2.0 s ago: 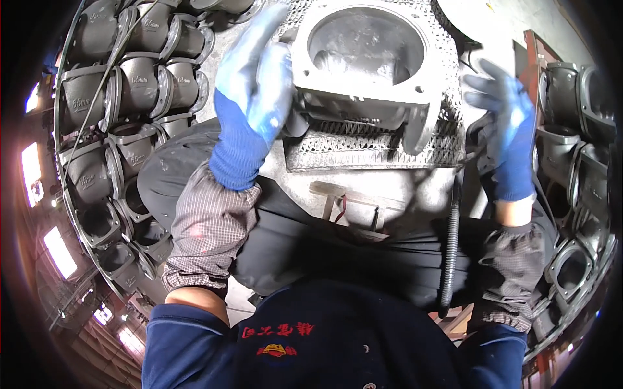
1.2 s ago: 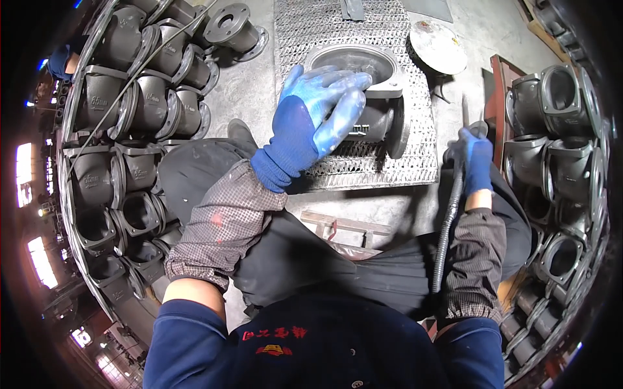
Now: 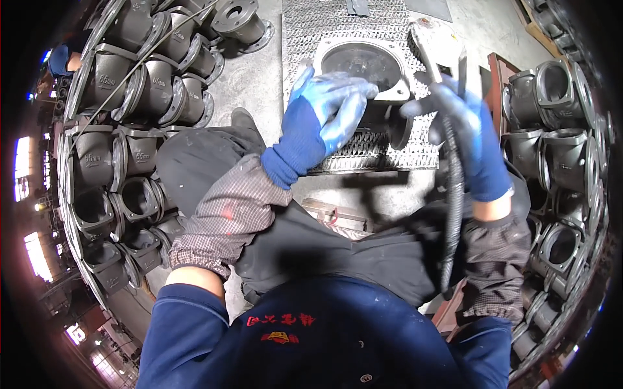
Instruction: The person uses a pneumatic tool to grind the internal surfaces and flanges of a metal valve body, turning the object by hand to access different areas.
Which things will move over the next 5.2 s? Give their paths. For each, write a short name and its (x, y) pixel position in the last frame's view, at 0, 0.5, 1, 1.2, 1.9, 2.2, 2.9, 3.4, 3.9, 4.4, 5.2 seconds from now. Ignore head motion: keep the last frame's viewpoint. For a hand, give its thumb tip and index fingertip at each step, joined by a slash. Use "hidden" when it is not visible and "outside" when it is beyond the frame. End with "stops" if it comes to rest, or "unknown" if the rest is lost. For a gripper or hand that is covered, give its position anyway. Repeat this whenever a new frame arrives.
gray cast metal valve body: (365, 92) (359, 106) (359, 100) (361, 98) (362, 97) (362, 95) (363, 97) (366, 98) (366, 100) (367, 97) (367, 93)
pneumatic grinder with ribbed hose: (438, 88) (400, 86) (387, 77) (386, 75) (389, 81) (389, 79) (391, 85) (394, 72) (385, 76) (380, 72) (395, 66)
long flat metal file: (461, 92) (420, 70) (370, 56) (373, 53) (366, 61) (372, 58) (366, 64) (384, 51) (381, 62) (380, 59) (399, 52)
left hand: (360, 100)/(369, 94) (292, 74)/(300, 61) (312, 56)/(318, 58) (318, 58)/(321, 56) (313, 61)/(315, 56) (315, 61)/(318, 56) (315, 57)/(316, 57) (317, 60)/(320, 59) (315, 65)/(316, 62) (316, 61)/(315, 59) (315, 52)/(321, 55)
right hand: (445, 87)/(425, 85) (407, 84)/(389, 67) (376, 74)/(379, 73) (376, 70)/(382, 71) (369, 75)/(374, 74) (373, 73)/(377, 71) (364, 76)/(369, 70) (384, 68)/(389, 69) (382, 66)/(386, 66) (384, 64)/(385, 62) (398, 54)/(396, 53)

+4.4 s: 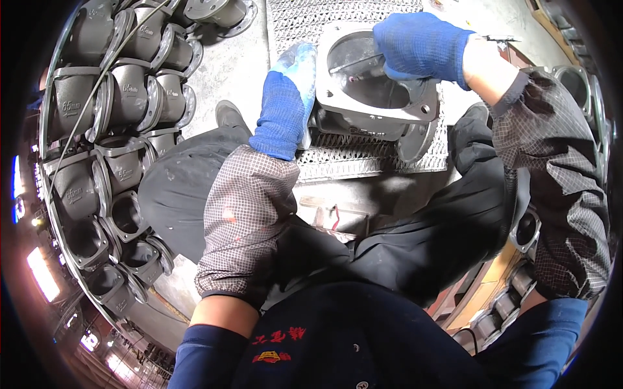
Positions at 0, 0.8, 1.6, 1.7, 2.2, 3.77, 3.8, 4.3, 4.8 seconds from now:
pneumatic grinder with ribbed hose: (389, 66) (408, 60) (405, 32) (408, 33) (408, 30) (429, 37) (429, 35) (431, 32) (433, 42)
long flat metal file: (389, 51) (413, 42) (415, 8) (419, 9) (422, 3) (435, 19) (436, 18) (441, 14) (440, 24)
left hand: (309, 52)/(308, 47) (309, 43)/(316, 44) (309, 51)/(317, 51) (308, 52)/(315, 49) (306, 48)/(314, 52) (305, 43)/(320, 55) (304, 42)/(319, 52) (308, 45)/(318, 54) (307, 50)/(319, 61)
right hand: (395, 58)/(396, 54) (412, 46)/(408, 43) (415, 27)/(410, 22) (415, 25)/(410, 20) (419, 23)/(412, 19) (449, 31)/(448, 33) (448, 31)/(447, 33) (452, 33)/(450, 36) (444, 33)/(442, 32)

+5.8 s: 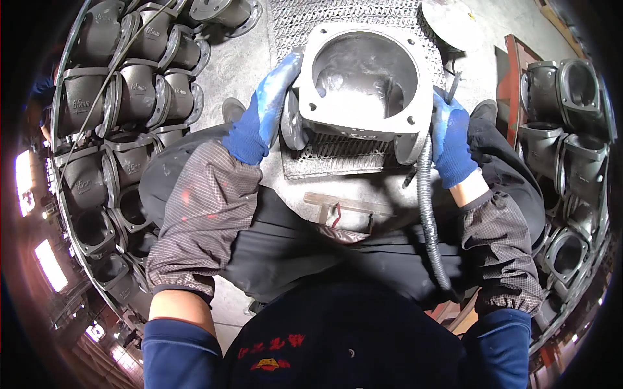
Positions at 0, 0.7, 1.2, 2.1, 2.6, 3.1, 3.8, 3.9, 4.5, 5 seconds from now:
gray cast metal valve body: (358, 95) (307, 97) (302, 91) (314, 96) (321, 89) stops
pneumatic grinder with ribbed hose: (426, 141) (388, 140) (402, 91) (262, 115) (250, 102) (245, 94) (245, 99) (242, 101) (242, 105) (246, 105)
long flat metal file: (443, 112) (398, 104) (426, 99) (439, 87) (459, 95) (411, 59) (402, 46) (399, 50) (403, 50) (414, 49)
left hand: (303, 73)/(315, 61) (259, 85)/(232, 55) (258, 81)/(232, 55) (264, 77)/(272, 38) (247, 55)/(256, 30) (243, 61)/(251, 33) (244, 59)/(250, 35) (233, 62)/(242, 39) (240, 65)/(244, 43) (240, 64)/(247, 43)
right hand: (428, 87)/(422, 86) (379, 84)/(375, 82) (403, 78)/(399, 81) (390, 88)/(370, 83) (455, 85)/(428, 58) (417, 58)/(384, 46) (397, 49)/(376, 42) (395, 51)/(382, 44) (393, 51)/(378, 48) (416, 48)/(382, 44)

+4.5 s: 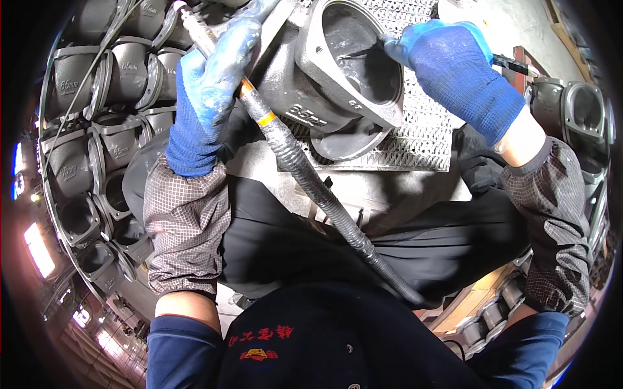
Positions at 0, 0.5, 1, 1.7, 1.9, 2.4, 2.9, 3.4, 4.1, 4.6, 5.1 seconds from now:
gray cast metal valve body: (333, 80) (336, 81) (337, 80) (335, 80) (335, 81) (327, 80) (330, 77) (327, 72) (330, 71) (341, 62) (326, 69)
pneumatic grinder with ribbed hose: (247, 89) (251, 90) (255, 87) (255, 89) (255, 89) (247, 92) (250, 93) (247, 94) (246, 91) (272, 98) (375, 82)
long flat metal file: (423, 51) (436, 52) (442, 66) (428, 38) (427, 37) (394, 52) (369, 40) (461, 43) (457, 46) (323, 126) (418, 86)
left hand: (249, 44)/(256, 21) (251, 43)/(260, 21) (256, 38)/(266, 15) (256, 53)/(267, 26) (257, 50)/(265, 22) (248, 57)/(260, 33) (247, 56)/(252, 25) (238, 61)/(249, 32) (242, 57)/(250, 19) (270, 52)/(266, 17) (281, 46)/(288, 4)
right hand: (412, 50)/(397, 45) (438, 52)/(403, 42) (435, 66)/(409, 51) (412, 44)/(406, 40) (413, 45)/(416, 42) (382, 55)/(360, 43) (365, 55)/(349, 47) (471, 70)/(453, 36) (464, 62)/(451, 47) (322, 150)/(322, 111) (372, 104)/(364, 62)

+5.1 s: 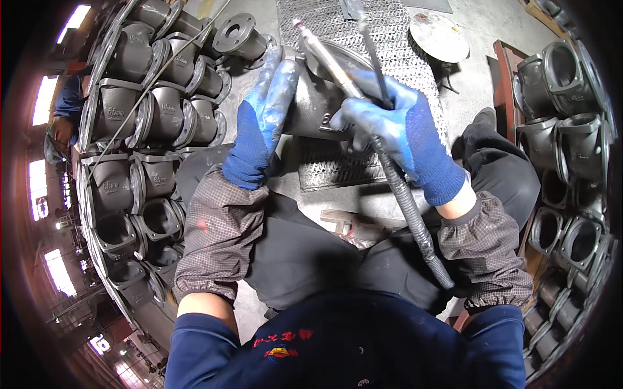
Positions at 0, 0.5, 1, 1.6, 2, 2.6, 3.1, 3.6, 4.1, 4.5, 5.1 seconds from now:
gray cast metal valve body: (321, 92) (348, 69) (328, 64) (316, 59) (335, 73) (300, 84) (315, 121) (319, 108) (318, 87) (312, 86) (333, 104)
pneumatic grinder with ribbed hose: (352, 92) (330, 85) (290, 97) (402, 47) (421, 103) (379, 113) (409, 124) (403, 103) (396, 112) (388, 100) (404, 97)
long flat metal file: (383, 88) (350, 83) (314, 106) (419, 47) (435, 97) (381, 80) (406, 100) (403, 98) (401, 93) (393, 81) (414, 92)
left hand: (288, 79)/(289, 52) (312, 61)/(309, 42) (276, 57)/(281, 46) (303, 56)/(257, 38) (304, 106)/(275, 52) (260, 105)/(248, 80) (259, 115)/(254, 90) (244, 74)/(259, 65) (264, 71)/(261, 46) (244, 54)/(252, 44) (277, 67)/(292, 71)
right hand: (350, 105)/(345, 82) (323, 103)/(326, 73) (286, 113)/(294, 77) (394, 29)/(375, 23) (418, 88)/(410, 83) (364, 68)/(361, 69) (390, 99)/(380, 100) (391, 74)/(377, 81) (386, 80)/(376, 82) (375, 66)/(367, 67) (395, 72)/(391, 83)

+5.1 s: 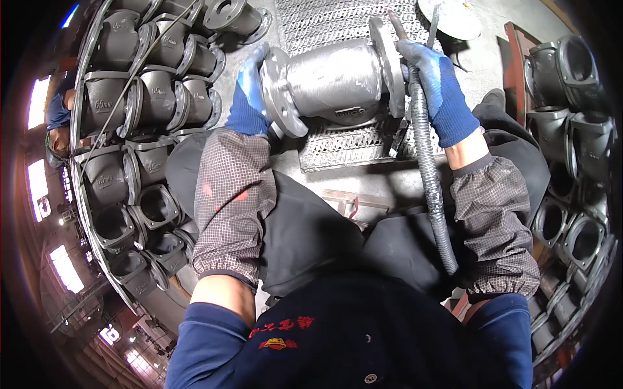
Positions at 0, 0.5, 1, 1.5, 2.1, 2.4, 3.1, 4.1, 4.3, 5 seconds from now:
pneumatic grinder with ribbed hose: (412, 73) (443, 129) (401, 137) (406, 124) (350, 167) (338, 138) (337, 136) (340, 143) (325, 145) (395, 126)
long flat metal file: (423, 68) (474, 147) (424, 155) (434, 143) (378, 175) (366, 149) (360, 152) (353, 154) (337, 159) (431, 140)
left hand: (269, 41)/(286, 44) (266, 42)/(286, 48) (272, 45)/(281, 47) (271, 72)/(292, 78) (320, 133)/(340, 146) (332, 119)/(353, 123) (338, 118)/(350, 132) (341, 122)/(356, 136) (328, 121)/(343, 122) (382, 115)/(400, 120)
right hand: (403, 45)/(397, 58) (449, 143)/(436, 116) (403, 150)/(394, 129) (409, 138)/(398, 123) (355, 178)/(349, 155) (339, 153)/(336, 132) (330, 157)/(332, 141) (330, 161)/(331, 160) (313, 162)/(311, 166) (401, 149)/(397, 128)

